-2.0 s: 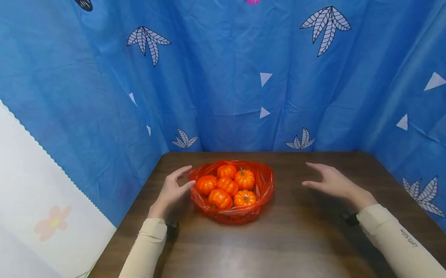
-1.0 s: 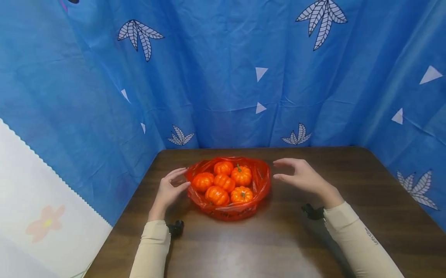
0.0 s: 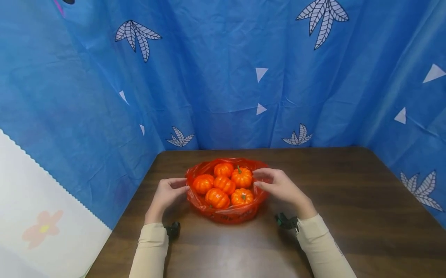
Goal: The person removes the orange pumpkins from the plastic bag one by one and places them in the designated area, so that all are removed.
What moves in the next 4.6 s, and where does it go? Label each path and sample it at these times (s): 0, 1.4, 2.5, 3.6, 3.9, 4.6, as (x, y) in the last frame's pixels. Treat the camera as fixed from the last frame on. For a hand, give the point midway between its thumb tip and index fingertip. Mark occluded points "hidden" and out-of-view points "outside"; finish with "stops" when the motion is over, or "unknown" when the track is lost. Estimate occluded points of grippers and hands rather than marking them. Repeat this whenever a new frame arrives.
right hand: (253, 181) (249, 189) (247, 195) stops

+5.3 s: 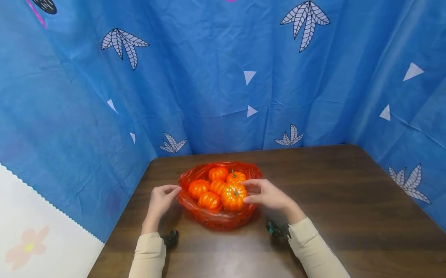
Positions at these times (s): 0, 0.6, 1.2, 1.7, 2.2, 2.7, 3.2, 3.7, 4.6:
small orange pumpkin: (234, 197) (235, 195) (250, 183) (258, 181) (268, 175) (275, 174) (277, 176) (278, 179) (276, 181)
right hand: (241, 194) (243, 191) (258, 182) (264, 180) (276, 176) (284, 174) (285, 176) (285, 179) (284, 182)

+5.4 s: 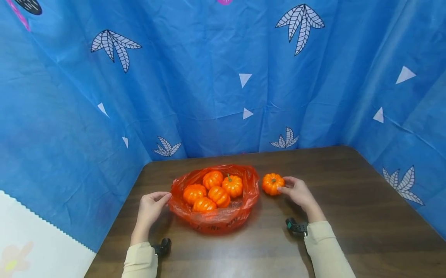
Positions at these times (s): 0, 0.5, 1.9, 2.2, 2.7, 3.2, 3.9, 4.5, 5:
right hand: (280, 184) (282, 184) (266, 176) (256, 180) (241, 185) (229, 187) (222, 193) (219, 196) (219, 197)

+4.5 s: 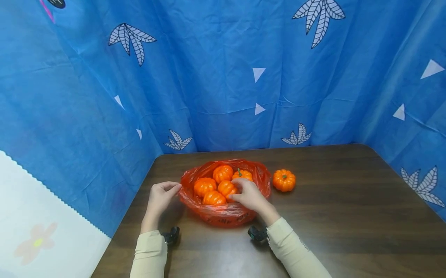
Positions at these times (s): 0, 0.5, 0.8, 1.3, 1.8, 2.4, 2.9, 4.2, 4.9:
small orange pumpkin: (228, 190) (228, 190) (228, 190) (229, 189) (233, 185) (237, 181) (243, 177) (258, 167) (264, 165)
right hand: (229, 190) (229, 191) (230, 190) (231, 189) (235, 184) (239, 180) (247, 175) (265, 165) (273, 163)

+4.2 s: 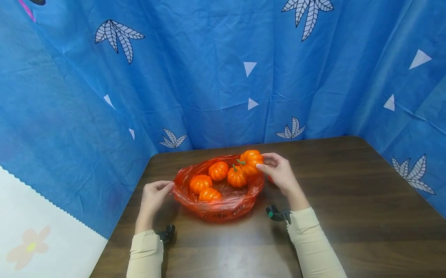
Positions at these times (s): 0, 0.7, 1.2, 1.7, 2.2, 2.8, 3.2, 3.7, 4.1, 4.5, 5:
small orange pumpkin: (252, 163) (258, 160) (264, 158) (273, 156) (282, 156) (294, 157) (302, 160) (303, 165) (303, 167) stops
right hand: (259, 161) (267, 158) (274, 156) (284, 154) (293, 155) (305, 156) (313, 159) (315, 164) (314, 166) stops

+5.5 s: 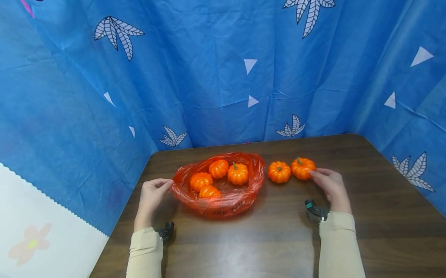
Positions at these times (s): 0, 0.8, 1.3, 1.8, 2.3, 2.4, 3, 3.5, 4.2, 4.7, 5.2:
right hand: (316, 170) (319, 171) (317, 165) (298, 156) (287, 155) (283, 155) (264, 159) (250, 164) (226, 178) (216, 185) (213, 190)

